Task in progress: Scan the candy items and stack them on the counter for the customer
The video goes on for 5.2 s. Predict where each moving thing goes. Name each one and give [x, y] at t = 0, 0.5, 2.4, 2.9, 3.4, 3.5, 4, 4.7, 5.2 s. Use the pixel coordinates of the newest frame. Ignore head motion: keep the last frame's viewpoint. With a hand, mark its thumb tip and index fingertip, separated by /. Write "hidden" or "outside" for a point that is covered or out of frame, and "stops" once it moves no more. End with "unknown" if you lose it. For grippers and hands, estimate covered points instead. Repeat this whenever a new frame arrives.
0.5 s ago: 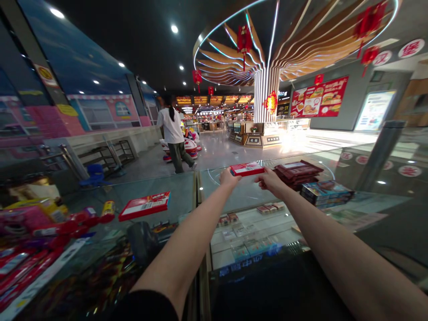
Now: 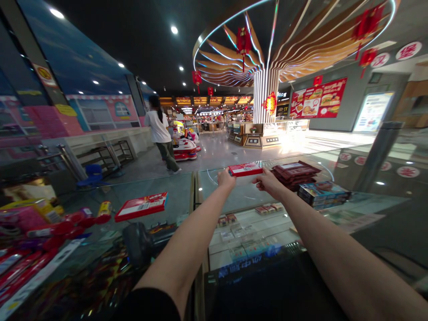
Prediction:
red candy box: [142, 205] [142, 205] [140, 213] [136, 216] [133, 216] [132, 216] [136, 201] [134, 207] [138, 204]
black barcode scanner: [139, 244] [139, 244] [139, 244] [139, 244] [139, 244] [139, 244] [139, 244] [139, 244] [149, 252]
right hand: [255, 180]/[256, 169] [254, 182]/[256, 167] [171, 209]/[165, 204] unknown

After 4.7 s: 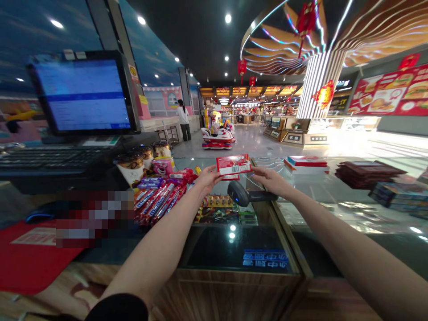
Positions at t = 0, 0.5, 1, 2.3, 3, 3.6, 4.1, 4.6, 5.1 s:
red candy box: [233, 165] [231, 165] [230, 164] [228, 164] [228, 163] [234, 162] [244, 160] [249, 160] [267, 159]
black barcode scanner: [244, 194] [243, 195] [246, 187] [249, 183] [246, 193] stops
left hand: [222, 174]/[216, 166] [219, 174]/[213, 167] [218, 174]/[212, 166] [217, 172]/[210, 165] [216, 172]/[209, 165] [222, 171]/[215, 163] [232, 170]/[225, 162] [237, 167]/[230, 160] [252, 167]/[247, 159]
right hand: [254, 177]/[248, 168] [256, 209]/[246, 187] [257, 198]/[249, 183] [260, 194]/[252, 183] [259, 202]/[250, 189] [260, 180]/[255, 171] [263, 173]/[259, 163] [268, 170]/[263, 163] [288, 167]/[283, 161]

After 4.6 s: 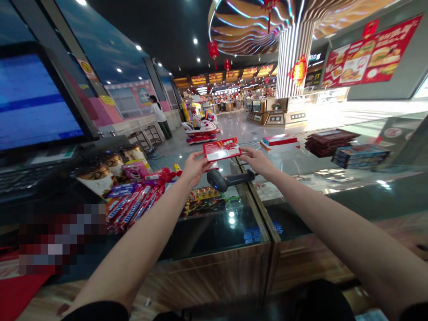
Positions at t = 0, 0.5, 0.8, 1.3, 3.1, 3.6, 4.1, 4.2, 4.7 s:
red candy box: [222, 150] [238, 146] [249, 142] [270, 137] [279, 135] [280, 134] [279, 135] [279, 136] [280, 139]
left hand: [211, 159]/[204, 153] [225, 156]/[221, 149] [237, 151]/[233, 145] [260, 147]/[258, 140] unknown
right hand: [241, 157]/[237, 150] [258, 151]/[254, 145] [270, 148]/[265, 143] [288, 144]/[284, 139] [288, 143]/[290, 133] [288, 143]/[289, 136] [290, 144]/[292, 134] [289, 145]/[291, 134] [283, 148]/[281, 139]

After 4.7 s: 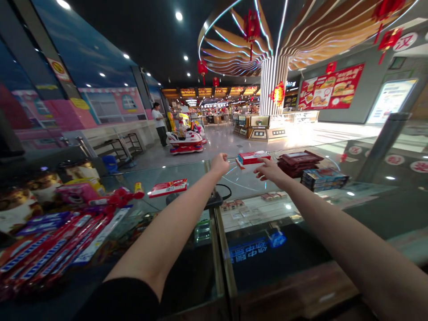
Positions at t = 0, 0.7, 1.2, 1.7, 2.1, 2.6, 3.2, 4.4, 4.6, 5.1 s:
black barcode scanner: [213, 202] [213, 202] [213, 202] [213, 202] [213, 202] [213, 202] [213, 202] [197, 207] [197, 207] [196, 196]
left hand: [228, 164]/[228, 157] [182, 173]/[187, 167] [159, 191]/[165, 185] [151, 202]/[157, 192] [154, 204]/[157, 195] [154, 194]/[155, 191] [160, 192]/[156, 192] [160, 196]/[156, 188] [159, 195]/[155, 187] [156, 196]/[152, 187]
right hand: [257, 170]/[256, 160] [227, 177]/[221, 172] [206, 188]/[198, 183] [197, 191]/[189, 188] [188, 192]/[183, 191] [189, 189]/[186, 191] [196, 186]/[191, 185] [198, 216]/[194, 195] [200, 223]/[192, 200] [195, 212]/[192, 198]

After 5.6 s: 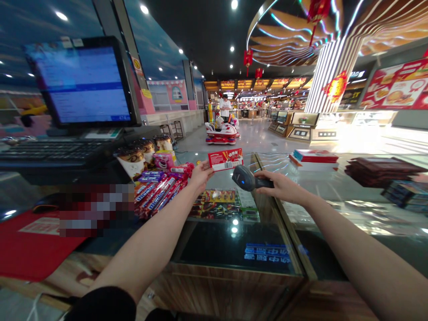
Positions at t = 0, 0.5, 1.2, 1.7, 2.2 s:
red candy box: [225, 160] [225, 159] [226, 158] [237, 157] [252, 149]
black barcode scanner: [249, 179] [249, 180] [247, 188] [249, 184] [249, 184]
left hand: [216, 169]/[212, 162] [215, 169]/[211, 162] [216, 168]/[213, 159] [223, 165]/[217, 158] [239, 157]/[233, 151]
right hand: [257, 190]/[252, 180] [257, 192]/[252, 179] [256, 186]/[250, 177] [258, 170]/[253, 159] [273, 163]/[269, 154]

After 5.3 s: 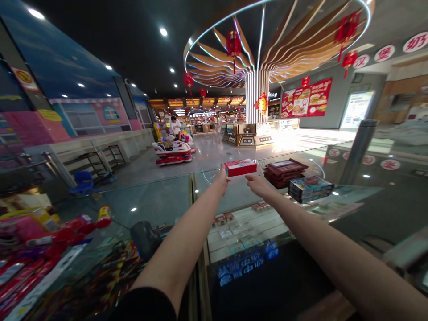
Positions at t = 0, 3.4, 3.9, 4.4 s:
red candy box: [241, 170] [266, 162] stops
red candy box: [241, 168] [266, 160] stops
red candy box: [240, 164] [266, 157] stops
red and white candy box: [241, 177] [261, 168] stops
left hand: [223, 161]/[233, 169] [248, 160]/[254, 166] [245, 163]/[253, 168] [244, 177]/[247, 182]
right hand: [247, 184]/[241, 179] [256, 185]/[253, 173] [260, 193]/[254, 184] [256, 202]/[249, 189]

